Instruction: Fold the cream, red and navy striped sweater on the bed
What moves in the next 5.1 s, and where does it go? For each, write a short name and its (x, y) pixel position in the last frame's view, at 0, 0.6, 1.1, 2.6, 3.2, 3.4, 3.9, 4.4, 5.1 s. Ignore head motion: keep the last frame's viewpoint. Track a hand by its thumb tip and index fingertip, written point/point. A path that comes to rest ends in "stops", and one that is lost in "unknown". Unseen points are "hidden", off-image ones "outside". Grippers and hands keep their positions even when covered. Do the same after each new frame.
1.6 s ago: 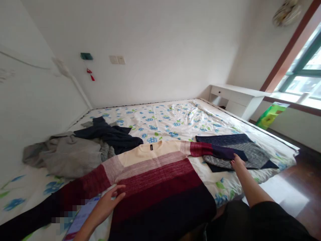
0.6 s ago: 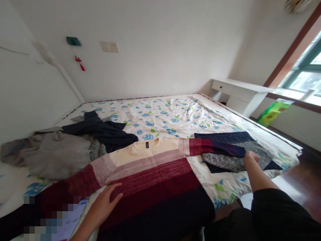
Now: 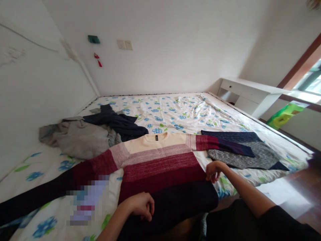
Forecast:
left hand: (149, 223)/(150, 218) (144, 193)/(147, 185) unknown
right hand: (207, 182)/(210, 181) (188, 185)/(184, 171) outside unknown

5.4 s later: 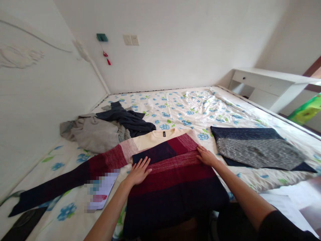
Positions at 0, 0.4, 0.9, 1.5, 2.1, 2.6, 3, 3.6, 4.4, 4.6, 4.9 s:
left hand: (151, 169)/(150, 159) (154, 168)/(153, 158) (107, 169)/(106, 163) (56, 184)/(62, 177) (141, 159)/(145, 153) (131, 171)/(136, 162) (132, 167)/(135, 159) (133, 170)/(137, 162) (135, 174)/(137, 169) (133, 173)/(134, 174) (141, 157)/(143, 154)
right hand: (197, 156)/(196, 147) (194, 157)/(192, 147) (195, 160)/(193, 149) (196, 164)/(195, 152) (195, 152)/(194, 148) (194, 152)/(193, 152) (201, 136)/(198, 131) (198, 146)/(196, 145) (201, 147)/(198, 143) (201, 148)/(198, 144) unknown

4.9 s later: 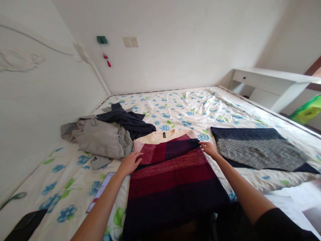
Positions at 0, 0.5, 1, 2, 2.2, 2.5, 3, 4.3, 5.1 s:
cream, red and navy striped sweater: (170, 173) (170, 171) (169, 169) (170, 172) (170, 172) (170, 171) (173, 172) (172, 167) (172, 166)
left hand: (141, 159)/(143, 155) (142, 147)/(141, 144) (138, 143)/(135, 143) (136, 160)/(133, 161) (138, 155)/(134, 157) (140, 161)/(138, 161) (142, 157)/(140, 158) (146, 140)/(145, 137) (146, 142)/(145, 138)

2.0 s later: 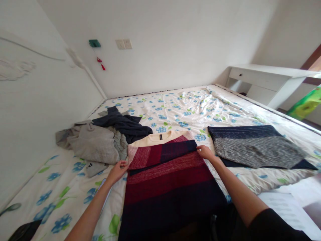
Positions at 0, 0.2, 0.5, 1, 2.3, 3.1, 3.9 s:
cream, red and navy striped sweater: (167, 175) (167, 175) (167, 174) (171, 175) (170, 169) (170, 169) (169, 159)
left hand: (132, 165)/(129, 165) (133, 160)/(130, 162) (135, 166)/(134, 165) (138, 162)/(137, 162) (143, 143)/(142, 141) (142, 145)/(142, 141) (129, 146)/(127, 141)
right hand: (199, 150)/(196, 148) (199, 149)/(197, 148) (193, 146)/(194, 145) (197, 147)/(197, 145) (193, 138)/(194, 134) (191, 135)/(191, 131) (200, 127)/(199, 127)

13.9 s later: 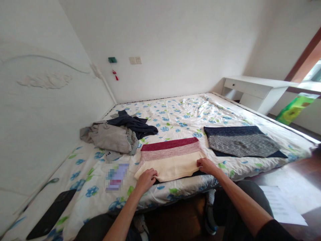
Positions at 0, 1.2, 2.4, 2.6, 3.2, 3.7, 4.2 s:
left hand: (153, 179)/(156, 179) (162, 184)/(163, 183) (141, 157)/(140, 155) (142, 151)/(140, 151) (147, 145)/(145, 147) (146, 151)/(143, 152) (148, 166)/(146, 167)
right hand: (203, 169)/(198, 167) (194, 177)/(192, 176) (201, 145)/(201, 145) (201, 142)/(201, 142) unknown

